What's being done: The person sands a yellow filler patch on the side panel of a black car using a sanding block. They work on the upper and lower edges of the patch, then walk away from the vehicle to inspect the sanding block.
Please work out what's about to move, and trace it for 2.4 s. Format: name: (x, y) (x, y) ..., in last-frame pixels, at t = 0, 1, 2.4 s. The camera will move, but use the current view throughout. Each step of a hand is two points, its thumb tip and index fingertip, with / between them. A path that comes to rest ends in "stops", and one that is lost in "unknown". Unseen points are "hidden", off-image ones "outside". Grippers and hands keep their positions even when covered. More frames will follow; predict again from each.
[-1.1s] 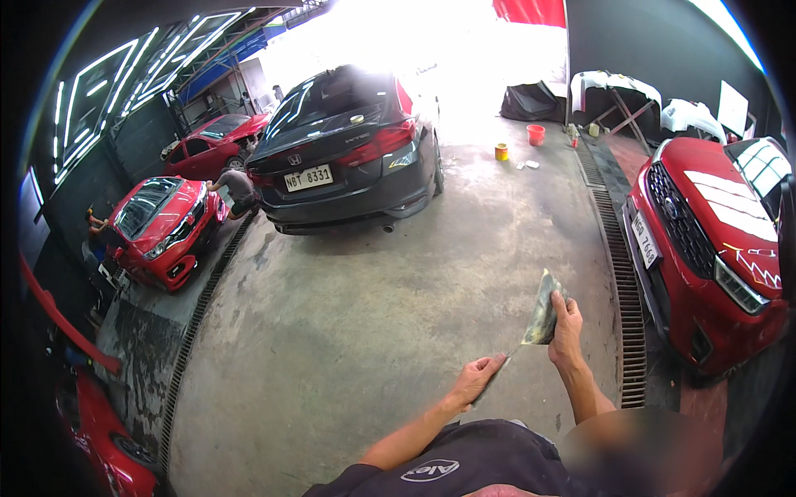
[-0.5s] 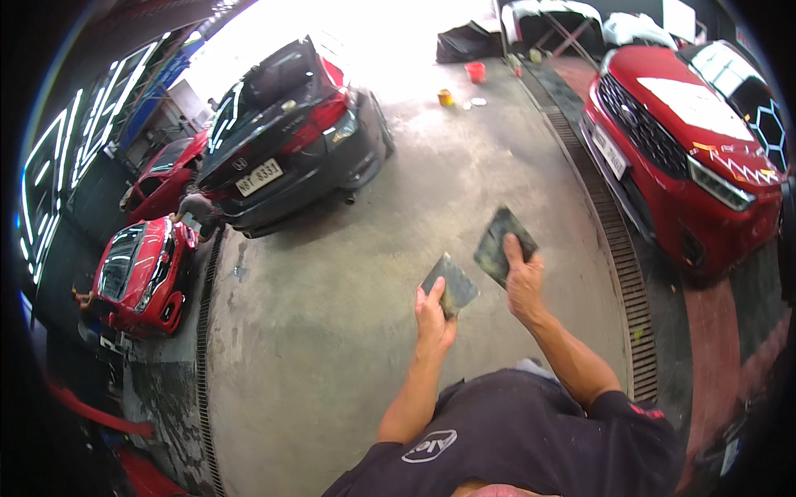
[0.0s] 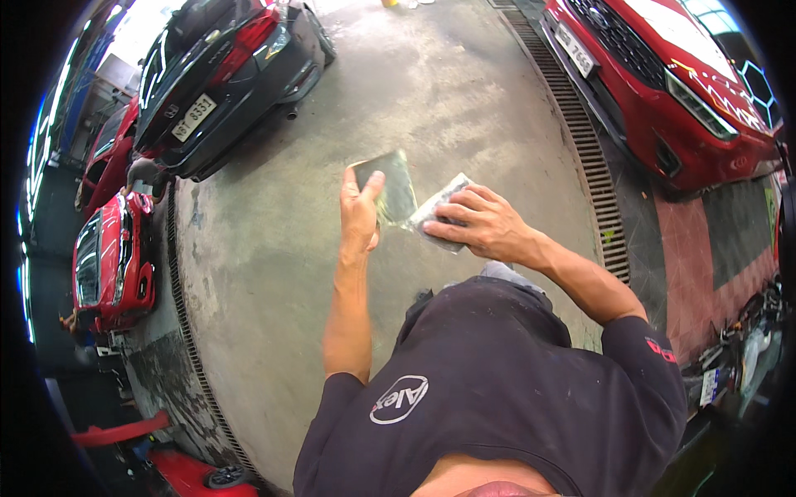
flat metal filler scraper: (388, 186) (451, 150) hidden
dark flat filler scraper: (442, 212) (523, 146) (430, 78)
left hand: (378, 173)/(375, 164) (429, 150)/(423, 147) (352, 175)/(360, 177)
right hand: (451, 226)/(431, 224) (525, 147)/(523, 137) (435, 69)/(440, 74)

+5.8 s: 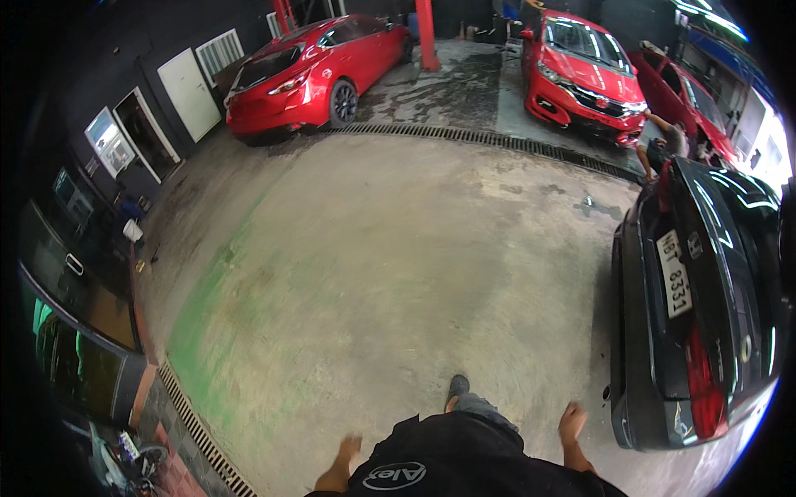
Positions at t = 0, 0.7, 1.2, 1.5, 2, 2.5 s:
left hand: (367, 441)/(360, 433) (382, 372)/(380, 375) (362, 341)/(365, 347) (351, 342)/(356, 348) (348, 326)/(353, 332) (304, 264)/(308, 269)
right hand: (572, 403)/(571, 409) (490, 286)/(488, 288) (491, 289)/(497, 293) (471, 274)/(475, 274) (394, 212)/(394, 213) (409, 190)/(413, 195)

